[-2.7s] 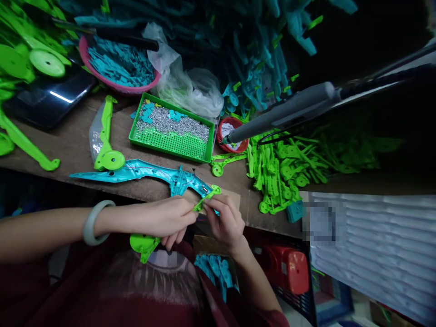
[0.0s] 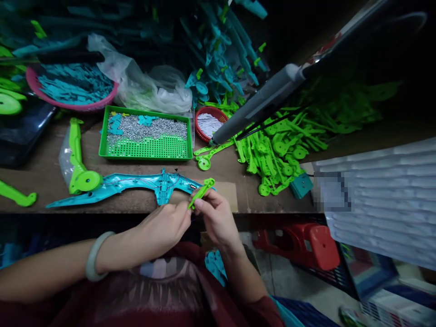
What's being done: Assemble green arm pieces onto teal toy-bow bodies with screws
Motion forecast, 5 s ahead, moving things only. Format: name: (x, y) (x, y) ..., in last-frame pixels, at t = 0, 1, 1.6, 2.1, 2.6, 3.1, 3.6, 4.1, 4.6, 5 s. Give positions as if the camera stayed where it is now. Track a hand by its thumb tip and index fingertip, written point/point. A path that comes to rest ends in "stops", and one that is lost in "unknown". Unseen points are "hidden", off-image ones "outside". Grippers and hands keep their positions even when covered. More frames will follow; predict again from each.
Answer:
green arm half with wire: (196, 198) outside (233, 184) (219, 187) (218, 188) (219, 185) (218, 183) (216, 185) (216, 182) (215, 181)
teal toy-bow body: (163, 185) (163, 185) (164, 181) (147, 186) (147, 186) (147, 186) (147, 186) (147, 186) (152, 182) (160, 176)
left hand: (187, 210)/(187, 219) (253, 211)/(254, 171) (206, 202)/(206, 198) (208, 220)/(212, 221) (210, 212)/(203, 214) (199, 210)/(204, 205) (203, 210)/(202, 210) (194, 203)/(191, 206) (191, 192)/(182, 197) (206, 205)/(195, 213)
right hand: (194, 201)/(194, 198) outside (244, 173)/(245, 178) (228, 172)/(231, 178) (226, 173)/(230, 178) (228, 169)/(230, 175) (214, 199)/(210, 192) (211, 208)/(204, 198) (211, 199)/(207, 195) (208, 196)/(207, 198)

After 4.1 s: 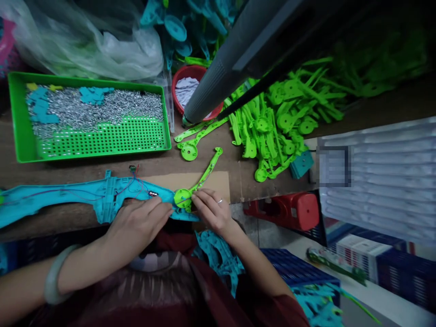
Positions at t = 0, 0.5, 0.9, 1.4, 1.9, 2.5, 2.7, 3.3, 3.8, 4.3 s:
green arm half with wire: (202, 180) (201, 178) (200, 178) (200, 177) (203, 172) (204, 170) (203, 171) (199, 180) (199, 179) (199, 176)
teal toy-bow body: (108, 196) (107, 196) (109, 193) (109, 193) (109, 193) (109, 193) (109, 193) (109, 193) (106, 200) (102, 183)
left hand: (171, 212)/(169, 214) (167, 198)/(157, 203) (184, 220)/(171, 230) (172, 199)/(168, 204) (171, 197)/(167, 202) (174, 206)/(171, 210) (170, 201)/(167, 205) (169, 192)/(167, 197) (168, 189)/(164, 195) (157, 195)/(154, 199)
right hand: (196, 207)/(187, 198) (196, 197)/(191, 193) (193, 195)/(192, 195) (192, 193)/(194, 196) (192, 191)/(196, 195) (193, 185)/(188, 187) (193, 185)/(186, 186) (188, 206)/(181, 202) (183, 210)/(173, 199) (180, 211)/(170, 199)

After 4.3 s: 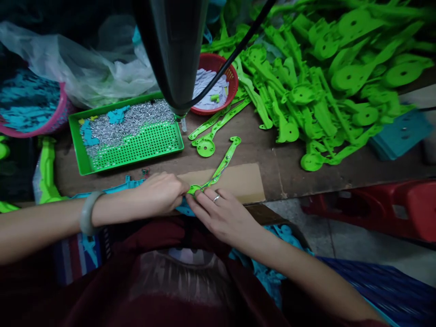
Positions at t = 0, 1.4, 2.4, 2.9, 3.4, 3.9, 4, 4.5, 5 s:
green arm half with wire: (217, 173) (215, 176) (213, 178) (212, 180) (209, 185) (212, 185) (213, 184) stops
teal toy-bow body: (129, 186) (127, 205) (127, 199) (125, 200) (123, 201) (128, 199) stops
left hand: (178, 194)/(176, 198) (169, 188)/(164, 193) (169, 190)/(167, 195) unknown
right hand: (199, 209)/(188, 197) (189, 205)/(185, 197) (186, 208)/(178, 198) (188, 210)/(181, 199) (222, 202)/(207, 192) (212, 192)/(209, 192) (211, 192)/(210, 192) (209, 195)/(213, 194) (214, 196)/(209, 194)

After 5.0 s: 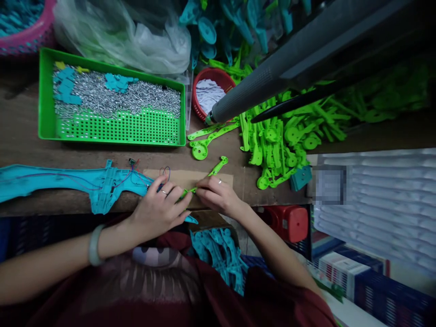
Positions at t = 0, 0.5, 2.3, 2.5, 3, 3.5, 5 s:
green arm half with wire: (203, 182) (205, 182) (206, 177) (208, 178) (217, 165) (215, 163) (205, 178)
clear plastic blade insert: hidden hidden (401, 24) (329, 178) (278, 196) (283, 166) (264, 185)
left hand: (188, 208)/(191, 195) (192, 209)/(191, 195) (194, 200)/(195, 189) (191, 204)/(194, 191) (204, 181)/(201, 176) (205, 175)/(203, 175) (184, 219)/(201, 190)
right hand: (199, 196)/(195, 193) (202, 200)/(196, 189) (402, 29)/(356, 86) (370, 189)/(356, 194) (281, 194)/(289, 186) (267, 170)/(270, 164) (268, 183)/(250, 186)

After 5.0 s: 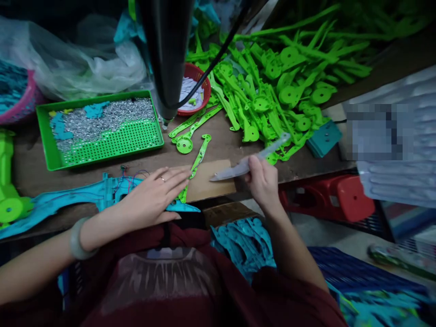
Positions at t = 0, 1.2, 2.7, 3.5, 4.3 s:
green arm half with wire: (193, 170) (192, 170) (192, 169) (205, 148) (192, 172)
green arm cover half: (195, 127) (195, 127) (184, 135) (209, 154) (194, 169)
clear plastic blade insert: (251, 162) (197, 168) (199, 172) (199, 172) (202, 162)
left hand: (181, 213)/(191, 183) (179, 212)/(190, 191) (178, 205)/(192, 188) (199, 185)/(204, 181) (180, 208)/(181, 190)
right hand: (254, 158)/(241, 166) (199, 160)/(203, 166) (187, 130)/(187, 133) (192, 200)/(184, 168) (183, 205)/(175, 183)

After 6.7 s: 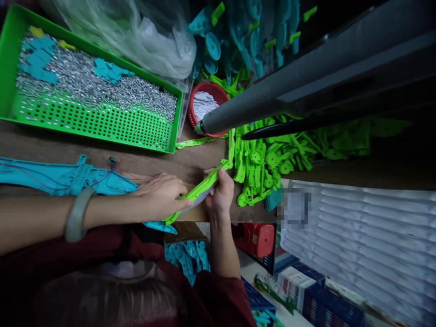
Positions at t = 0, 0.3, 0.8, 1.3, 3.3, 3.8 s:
green arm half with wire: (195, 196) (195, 197) (196, 197) (185, 189) stops
green arm cover half: (198, 190) (198, 190) (200, 189) (188, 182) (187, 186) (188, 183)
clear plastic blade insert: (201, 197) (201, 198) (205, 195) (194, 190) (193, 192) (196, 186)
gray electric screwdriver: (307, 86) (307, 86) (307, 86) (323, 79) (240, 283) hidden
left hand: (190, 201)/(180, 205) (190, 201)/(179, 205) (190, 201)/(181, 204) (174, 196)/(173, 194) (158, 219)/(173, 209) (156, 216)/(172, 206)
right hand: (221, 168)/(207, 172) (226, 161)/(214, 167) (195, 194)/(191, 194) (242, 144)/(255, 112) (178, 243)/(182, 228) unknown

